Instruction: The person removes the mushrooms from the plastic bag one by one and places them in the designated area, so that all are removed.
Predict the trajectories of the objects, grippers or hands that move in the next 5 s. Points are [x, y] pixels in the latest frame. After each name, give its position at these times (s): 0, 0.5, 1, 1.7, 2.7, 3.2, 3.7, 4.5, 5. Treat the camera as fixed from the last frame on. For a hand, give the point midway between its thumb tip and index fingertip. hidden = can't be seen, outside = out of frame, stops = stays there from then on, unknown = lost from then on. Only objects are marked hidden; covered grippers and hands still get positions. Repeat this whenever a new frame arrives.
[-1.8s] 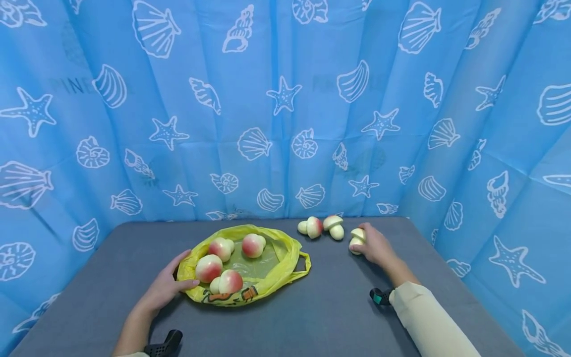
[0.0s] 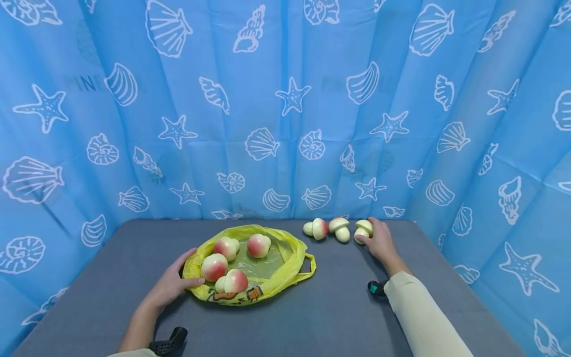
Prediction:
right hand: [369, 227] [367, 226] [369, 223] [367, 210] [320, 203] [293, 210] [274, 216] [255, 238] [257, 253]

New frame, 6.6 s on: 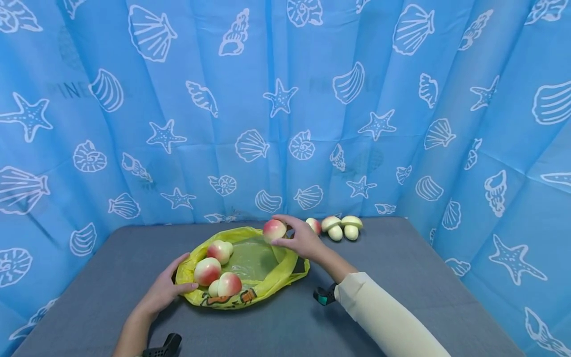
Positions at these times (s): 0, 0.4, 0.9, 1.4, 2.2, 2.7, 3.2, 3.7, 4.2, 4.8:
pink and white toy mushroom: [275, 232] [292, 227] [309, 230] [326, 237] [357, 253] [367, 252] [374, 249] [377, 241] [376, 235] [373, 231]
right hand: [277, 229] [295, 225] [313, 227] [332, 234] [361, 243] [373, 242] [381, 240] [386, 232] [387, 226] [384, 222]

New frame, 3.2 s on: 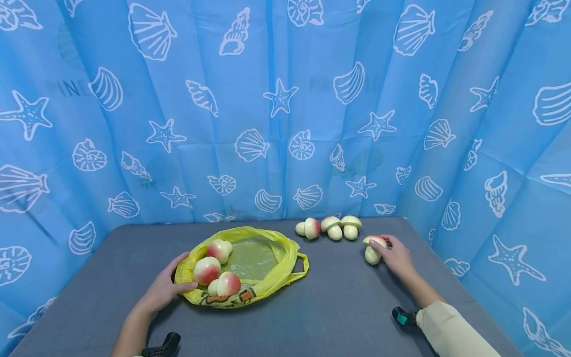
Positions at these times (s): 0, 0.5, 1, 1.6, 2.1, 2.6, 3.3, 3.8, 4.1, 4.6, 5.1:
pink and white toy mushroom: [374, 249] [376, 241] [375, 234] stops
right hand: [381, 240] [386, 232] [387, 226] [384, 222] [381, 226] [380, 226] [382, 226] [383, 224] [382, 220] [369, 215] [347, 216]

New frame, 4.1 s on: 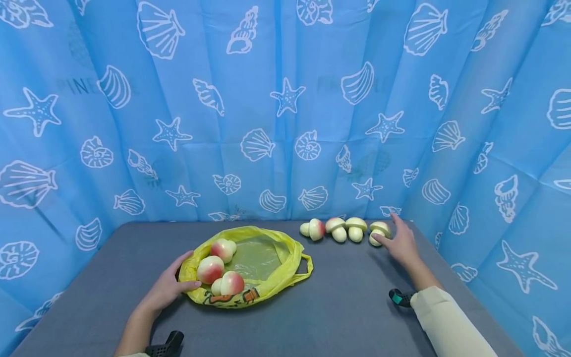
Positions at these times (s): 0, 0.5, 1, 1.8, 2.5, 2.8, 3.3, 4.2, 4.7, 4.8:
right hand: [388, 222] [375, 218] [353, 218] [311, 226] [282, 240] [269, 248] [254, 258] [236, 273] [228, 281] [227, 282]

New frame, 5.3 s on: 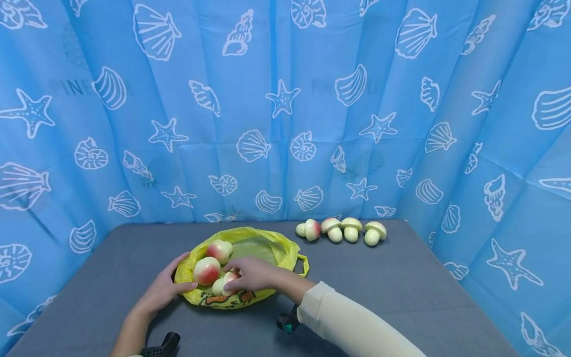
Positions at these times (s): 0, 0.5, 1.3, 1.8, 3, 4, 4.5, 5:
pink and white toy mushroom: [228, 284] [244, 270] [274, 246] [301, 245] [325, 250] stops
right hand: [229, 281] [243, 265] [278, 242] [305, 239] [330, 247] stops

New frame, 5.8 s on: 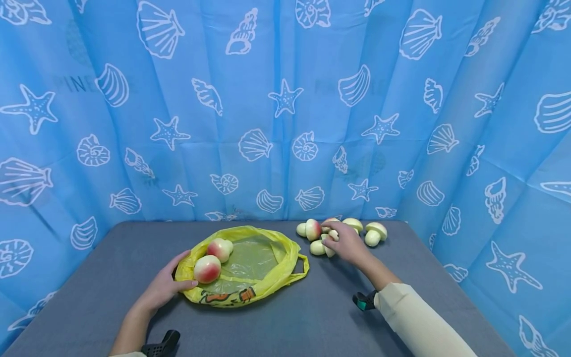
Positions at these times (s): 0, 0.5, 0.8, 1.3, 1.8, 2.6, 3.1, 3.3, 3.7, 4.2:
right hand: [327, 233] [319, 227] [310, 224] [295, 221] [282, 222] [258, 229] [243, 236] [236, 237] [226, 245] [226, 255]

